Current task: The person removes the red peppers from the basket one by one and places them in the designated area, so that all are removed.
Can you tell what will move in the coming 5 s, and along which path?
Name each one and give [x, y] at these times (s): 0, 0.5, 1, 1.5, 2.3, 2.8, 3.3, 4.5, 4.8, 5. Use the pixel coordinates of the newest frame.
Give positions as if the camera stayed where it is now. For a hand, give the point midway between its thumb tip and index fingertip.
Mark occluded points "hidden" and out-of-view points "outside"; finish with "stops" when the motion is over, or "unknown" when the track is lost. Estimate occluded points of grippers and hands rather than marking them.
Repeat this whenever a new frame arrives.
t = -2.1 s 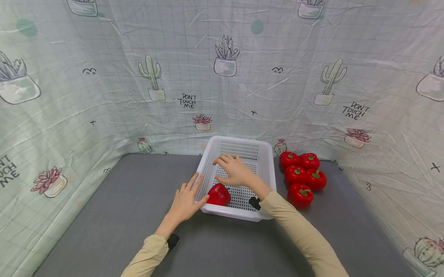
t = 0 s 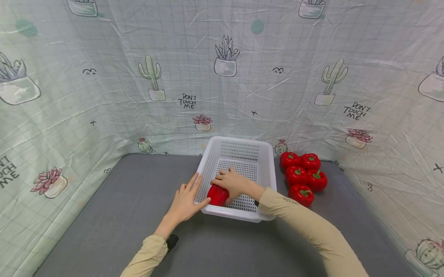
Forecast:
red bell pepper: [219, 195] [221, 183] [226, 175] [246, 171] [272, 179] [286, 183] [301, 189] [328, 194] stops
right hand: [216, 194] [220, 182] [226, 175] [243, 172] [268, 179] [283, 183] [299, 187] [327, 194] stops

